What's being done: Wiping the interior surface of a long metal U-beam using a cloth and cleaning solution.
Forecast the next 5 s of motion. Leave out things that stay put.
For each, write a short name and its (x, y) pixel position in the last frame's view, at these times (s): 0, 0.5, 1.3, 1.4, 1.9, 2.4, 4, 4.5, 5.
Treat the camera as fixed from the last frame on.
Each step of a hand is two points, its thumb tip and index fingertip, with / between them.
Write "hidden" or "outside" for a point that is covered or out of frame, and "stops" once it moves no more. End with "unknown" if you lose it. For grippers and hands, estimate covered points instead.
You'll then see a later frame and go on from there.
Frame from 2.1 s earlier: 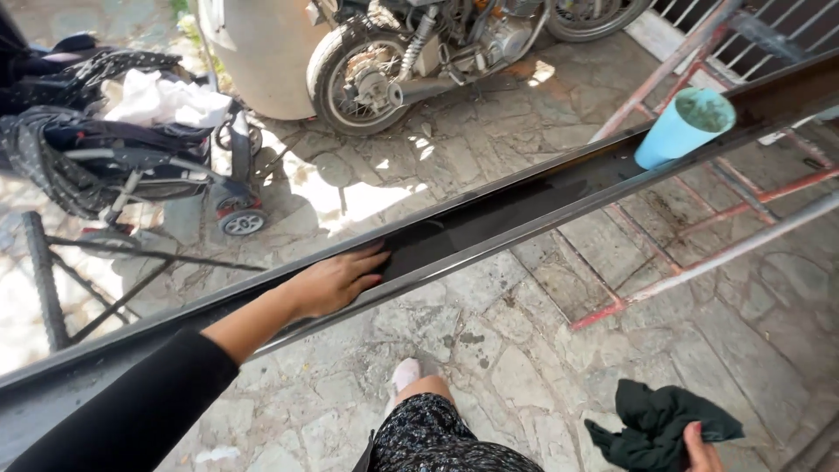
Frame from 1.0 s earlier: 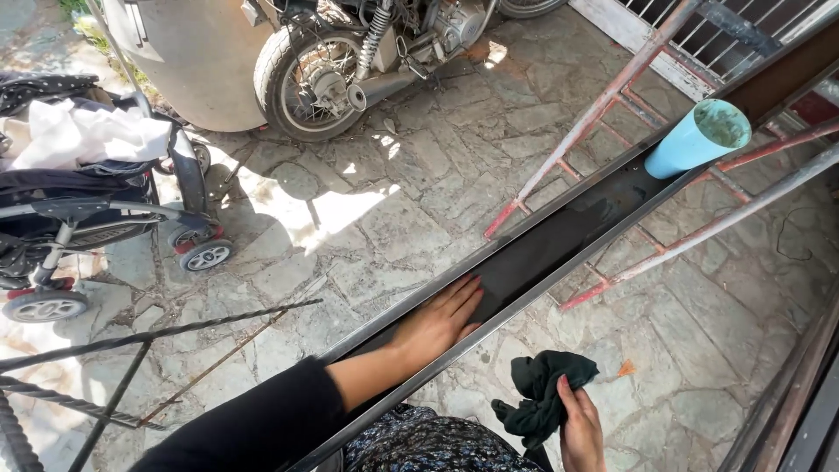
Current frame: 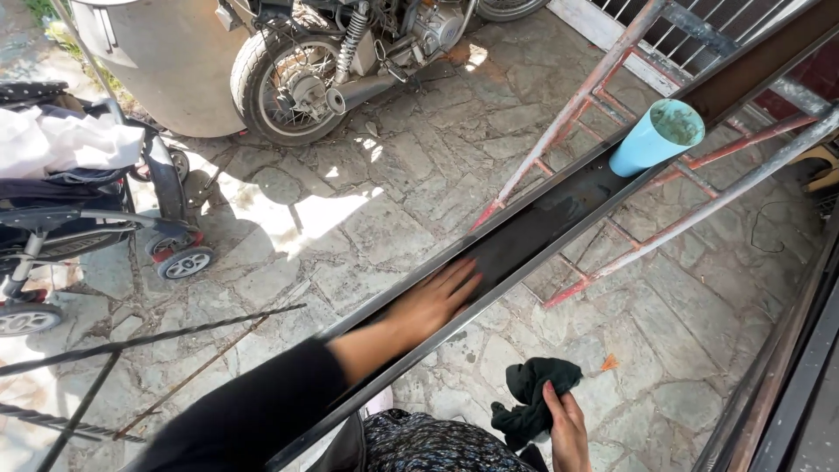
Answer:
dark green cloth: (534, 396) (537, 410) (540, 408) (535, 411) (513, 411) (559, 447) outside (521, 438) (516, 457)
thin black scouring sheet: (475, 270) (469, 266) (433, 299) (405, 321) (524, 227) (481, 268) (484, 248) (486, 255) (463, 253)
left hand: (467, 308)/(480, 274) (467, 304)/(474, 266) (401, 325)/(446, 306) (370, 353)/(414, 329) (501, 253)/(529, 233) (444, 287)/(489, 288) (439, 271)/(492, 257) (436, 275)/(495, 261) (423, 285)/(472, 260)
right hand: (548, 379)/(541, 378) (551, 394)/(544, 395) (544, 407)/(542, 407) (538, 404)/(538, 400) (521, 400)/(525, 398) (562, 437)/(560, 459) outside (525, 429)/(523, 449) (521, 443)/(516, 466)

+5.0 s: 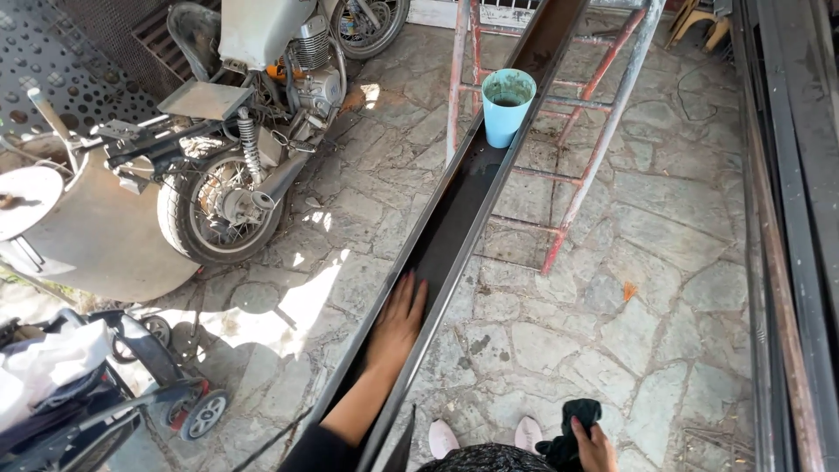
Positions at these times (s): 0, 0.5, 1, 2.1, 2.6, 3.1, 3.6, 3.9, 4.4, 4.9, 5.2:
dark green cloth: (574, 430) (556, 387) (595, 326) (560, 329) (563, 336) (567, 342) (574, 354) (581, 359) (576, 351) (562, 337) (575, 337)
thin black scouring sheet: (414, 279) (465, 192) (458, 200) (460, 185) (457, 190) (472, 167) (469, 174) (456, 199) (452, 220) (465, 210) (441, 248)
left hand: (397, 325)/(425, 281) (452, 227)/(475, 191) (445, 241)/(468, 198) (454, 223)/(467, 184) (455, 232)/(465, 193) (489, 195)/(478, 162) (485, 197)/(470, 166) (442, 239)/(461, 196) (445, 262)/(461, 218) (461, 245)/(472, 207) (450, 280)/(450, 250)
right hand: (571, 414)/(580, 438) (554, 373)/(570, 395) (597, 314)/(607, 335) (558, 318)/(574, 335) unknown

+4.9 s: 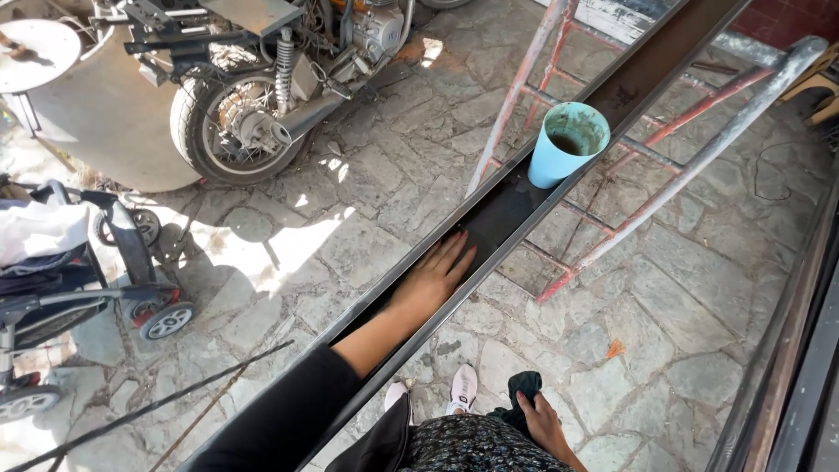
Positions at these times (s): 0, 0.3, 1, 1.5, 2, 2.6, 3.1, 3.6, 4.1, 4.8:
dark green cloth: (522, 397) (535, 400) (552, 277) (475, 275) (491, 344) (564, 332) (568, 335) (594, 338) (564, 363) (596, 365)
thin black scouring sheet: (465, 246) (421, 287) (390, 340) (397, 334) (407, 320) (462, 264) (533, 199) (444, 287) (462, 259) (432, 286)
left hand: (448, 281)/(473, 248) (417, 327)/(430, 293) (383, 365)/(386, 321) (386, 360)/(386, 320) (389, 351)/(401, 319) (447, 301)/(473, 274) (536, 224)/(531, 187) (444, 315)/(443, 273) (465, 290)/(461, 248) (430, 321)/(436, 281)
right hand: (518, 390)/(532, 412) (533, 390)/(550, 414) (552, 269)/(554, 249) (427, 274)/(414, 242) (502, 329)/(493, 302) (573, 299)/(534, 279) (600, 298)/(571, 280) (622, 302)/(598, 286) (599, 344)/(588, 337) (623, 339)/(595, 327)

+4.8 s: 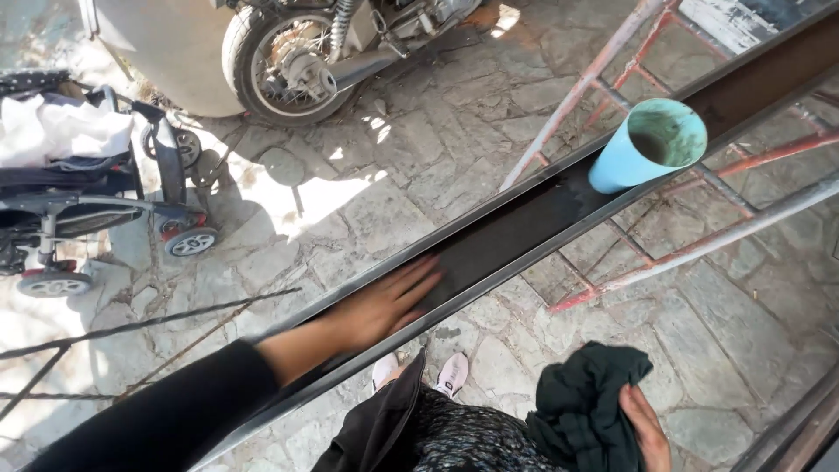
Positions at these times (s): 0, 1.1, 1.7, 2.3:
dark green cloth: (587, 404) (471, 422) (471, 434) (485, 420)
thin black scouring sheet: (433, 278) (342, 328) (346, 333) (340, 336)
left hand: (421, 313)/(438, 273) (301, 359)/(346, 341) (320, 397)/(364, 338) (294, 351)/(344, 331)
right hand: (625, 386)/(598, 363) (490, 401)/(487, 383) (490, 416)/(480, 406) (500, 402)/(493, 382)

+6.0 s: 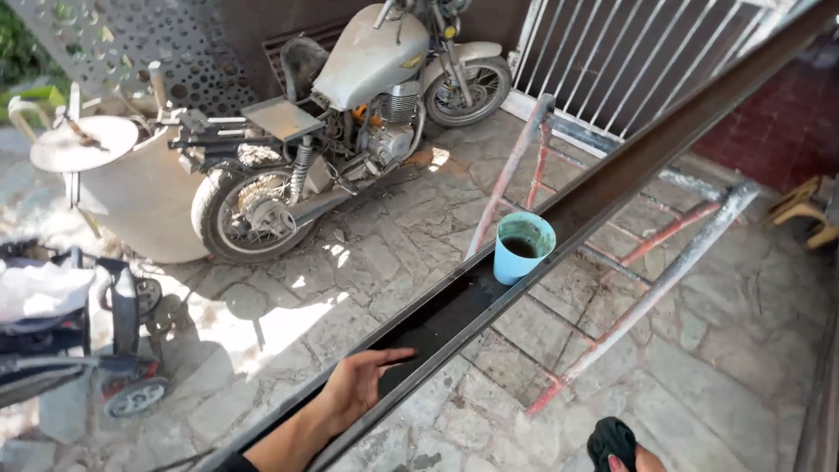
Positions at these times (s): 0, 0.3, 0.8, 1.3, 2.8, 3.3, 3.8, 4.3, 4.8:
dark green cloth: (611, 443) (586, 445) (560, 444) (594, 458) (643, 438) (631, 437) (619, 442) (557, 447) (488, 463)
thin black scouring sheet: (404, 354) (444, 326) (440, 328) (439, 327) (453, 327) (480, 308) (391, 386) (386, 385) (335, 421)
left hand: (392, 349)/(420, 344) (432, 320)/(455, 319) (430, 315)/(453, 324) (435, 310)/(458, 324) (446, 317)/(468, 324) (471, 299)/(491, 304) (385, 368)/(410, 375) (376, 376)/(406, 376) (322, 421)/(356, 416)
right hand: (604, 448)/(609, 430) (587, 446)/(592, 427) (565, 431)/(578, 428) (601, 447)/(622, 437) (656, 419)/(664, 407) (640, 420)/(639, 402) (626, 425)/(629, 408) (567, 429)/(573, 407) (497, 442)/(502, 415)

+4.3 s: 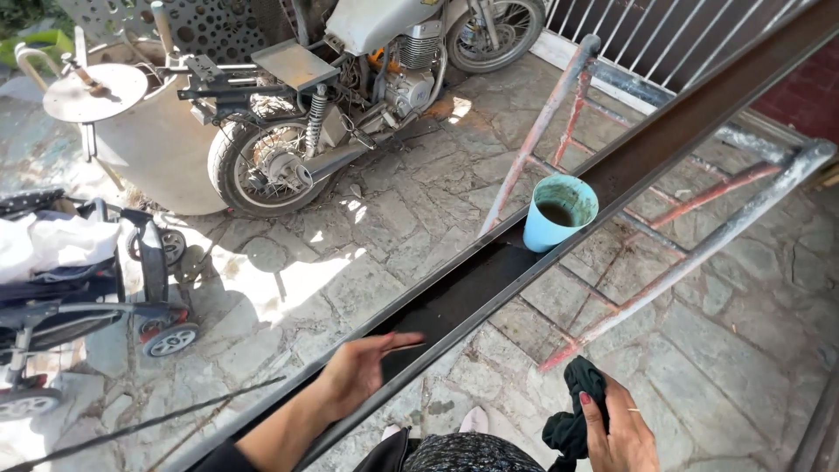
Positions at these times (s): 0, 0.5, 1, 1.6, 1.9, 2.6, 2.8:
dark green cloth: (574, 409) (505, 421) (462, 444) (484, 460) (496, 459) (539, 413) (554, 401)
thin black scouring sheet: (406, 344) (356, 376) (337, 387) (375, 357) (383, 353) (413, 327) (466, 294)
left hand: (396, 335)/(426, 336) (344, 375)/(376, 371) (329, 384)/(365, 378) (354, 354)/(390, 359) (371, 346)/(402, 351) (394, 313)/(429, 324) (450, 274)/(478, 288)
right hand: (587, 393)/(594, 372) (516, 403)/(521, 377) (472, 424)/(481, 394) (498, 453)/(510, 429) (509, 447)/(520, 433) (550, 393)/(556, 382) (563, 383)/(566, 370)

